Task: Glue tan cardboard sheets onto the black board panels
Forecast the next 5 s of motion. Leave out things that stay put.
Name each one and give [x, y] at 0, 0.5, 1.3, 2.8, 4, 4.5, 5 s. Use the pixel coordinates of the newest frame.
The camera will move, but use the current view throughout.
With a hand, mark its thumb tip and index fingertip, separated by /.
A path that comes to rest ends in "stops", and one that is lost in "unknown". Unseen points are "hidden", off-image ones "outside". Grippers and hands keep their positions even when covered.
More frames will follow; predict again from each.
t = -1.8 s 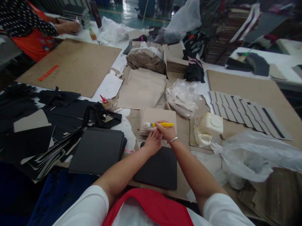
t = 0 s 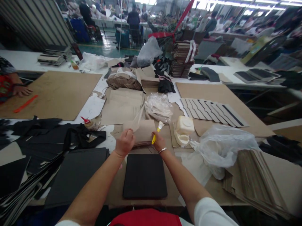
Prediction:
yellow-handled glue brush: [157, 133] [166, 143] [169, 169] [165, 167] [154, 162] [151, 160] [160, 166]
tan cardboard sheet: [140, 130] [136, 134] [144, 171] stops
right hand: [152, 135]/[152, 134] [158, 144]/[161, 141] [162, 172]/[163, 171] [160, 170]/[161, 167] [153, 162]/[152, 159] [149, 158]/[149, 159] [157, 163]/[155, 163]

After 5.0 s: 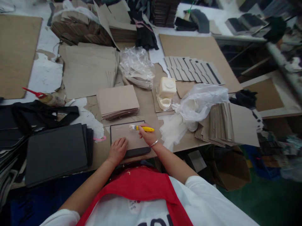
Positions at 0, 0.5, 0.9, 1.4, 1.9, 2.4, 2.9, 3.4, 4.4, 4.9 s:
yellow-handled glue brush: [142, 129] [148, 125] [164, 122] [164, 119] [152, 125] [150, 120] [145, 119] [145, 120] [138, 128] [105, 142]
translucent white strip: hidden hidden hidden [160, 120] [135, 133] [122, 127] [120, 124] [121, 124] [112, 130] [112, 130]
black board panel: [57, 153] [57, 153] [57, 153] [57, 153] [57, 153] [57, 153] [57, 153] [57, 153] [57, 153] [62, 149]
left hand: [125, 146]/[128, 141] [126, 146]/[128, 141] [126, 146]/[128, 142] [126, 145]/[128, 139] [142, 136]/[142, 138] [117, 133]/[116, 136] [112, 129]/[112, 132] [112, 129]/[113, 132] [103, 142]/[98, 134] [42, 157]/[24, 159]
right hand: [138, 127]/[137, 127] [143, 124]/[142, 125] [159, 124]/[159, 122] [159, 120]/[159, 119] [142, 130]/[147, 124] [144, 122]/[146, 121] [139, 123]/[141, 121] [139, 123]/[140, 121] [138, 134]/[133, 130] [102, 149]/[97, 144]

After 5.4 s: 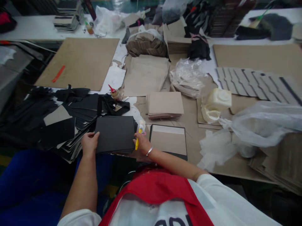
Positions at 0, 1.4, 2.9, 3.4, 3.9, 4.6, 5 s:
yellow-handled glue brush: [139, 135] [198, 143] [194, 110] [170, 100] [194, 111] [204, 144] [193, 140]
tan cardboard sheet: [166, 103] [166, 103] [166, 103] [166, 103] [161, 97] [175, 142] [168, 140]
black board panel: [115, 134] [168, 144] stops
left hand: [99, 133]/[94, 134] [151, 137]/[148, 137] [171, 112]/[171, 109] [174, 113]/[175, 111] [158, 113]/[155, 111] [157, 144]/[156, 147] [152, 143]/[150, 148]
right hand: [134, 141]/[133, 137] [192, 143]/[193, 140] [192, 107]/[190, 109] [167, 99]/[165, 99] [188, 111]/[188, 110] [196, 144]/[196, 143] [186, 140]/[186, 141]

